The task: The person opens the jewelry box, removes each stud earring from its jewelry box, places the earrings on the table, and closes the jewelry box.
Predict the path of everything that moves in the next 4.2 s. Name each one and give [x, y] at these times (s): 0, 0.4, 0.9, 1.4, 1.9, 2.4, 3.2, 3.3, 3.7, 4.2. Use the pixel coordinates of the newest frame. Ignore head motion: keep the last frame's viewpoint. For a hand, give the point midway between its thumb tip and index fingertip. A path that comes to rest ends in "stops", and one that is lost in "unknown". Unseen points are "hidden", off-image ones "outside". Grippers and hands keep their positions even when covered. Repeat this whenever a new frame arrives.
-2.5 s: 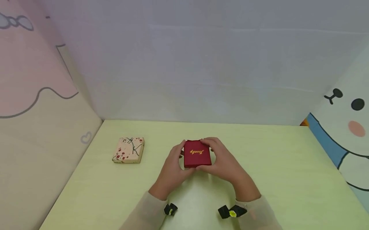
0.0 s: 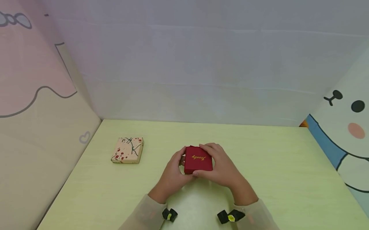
red jewelry box lid with gold lettering: [198, 158] [199, 157] [198, 157] [199, 157] [199, 157] [199, 156] [202, 153] [205, 150] [220, 140] [224, 134]
red jewelry box base with black cushion: [194, 172] [194, 172] [193, 172] [193, 173] [192, 173] [192, 173] [194, 170] [195, 167] [196, 163] [196, 162]
right hand: [195, 159] [195, 158] [195, 158] [195, 158] [195, 158] [196, 157] [200, 153] [203, 150] [218, 142] [223, 135]

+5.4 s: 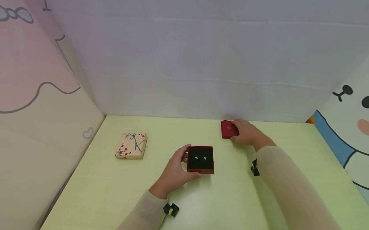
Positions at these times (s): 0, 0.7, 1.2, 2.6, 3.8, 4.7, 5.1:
right hand: [231, 130] [228, 129] [221, 134] [206, 157] [204, 162] stops

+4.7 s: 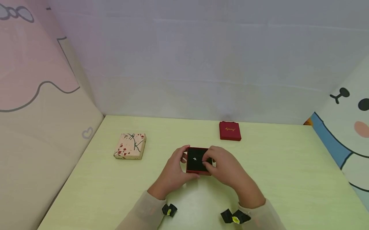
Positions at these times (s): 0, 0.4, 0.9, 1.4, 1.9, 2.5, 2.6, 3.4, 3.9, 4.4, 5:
small silver star stud earring: [203, 161] [203, 161] [207, 156] [222, 147] [231, 141] [233, 143] [233, 143] [233, 142] hidden hidden [235, 145]
right hand: [204, 164] [204, 163] [207, 158] [222, 149] [231, 142] [233, 144] [233, 145] [233, 143] [224, 140] [208, 147] [195, 158]

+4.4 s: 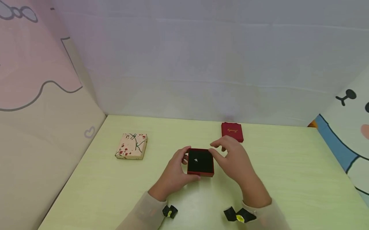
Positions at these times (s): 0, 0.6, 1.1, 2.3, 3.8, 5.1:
small silver star stud earring: [196, 160] [196, 159] [196, 160] [197, 162] [210, 154] [223, 145]
right hand: [209, 149] [197, 159] [195, 161] [197, 164] [210, 157] [224, 148]

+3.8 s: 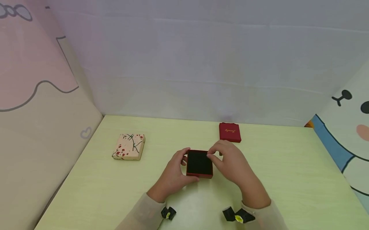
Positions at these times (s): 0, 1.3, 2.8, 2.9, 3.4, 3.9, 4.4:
small silver star stud earring: [208, 155] [221, 146] [226, 144] stops
right hand: [207, 157] [222, 148] [226, 147] [227, 147] [228, 144] [231, 133] [229, 124]

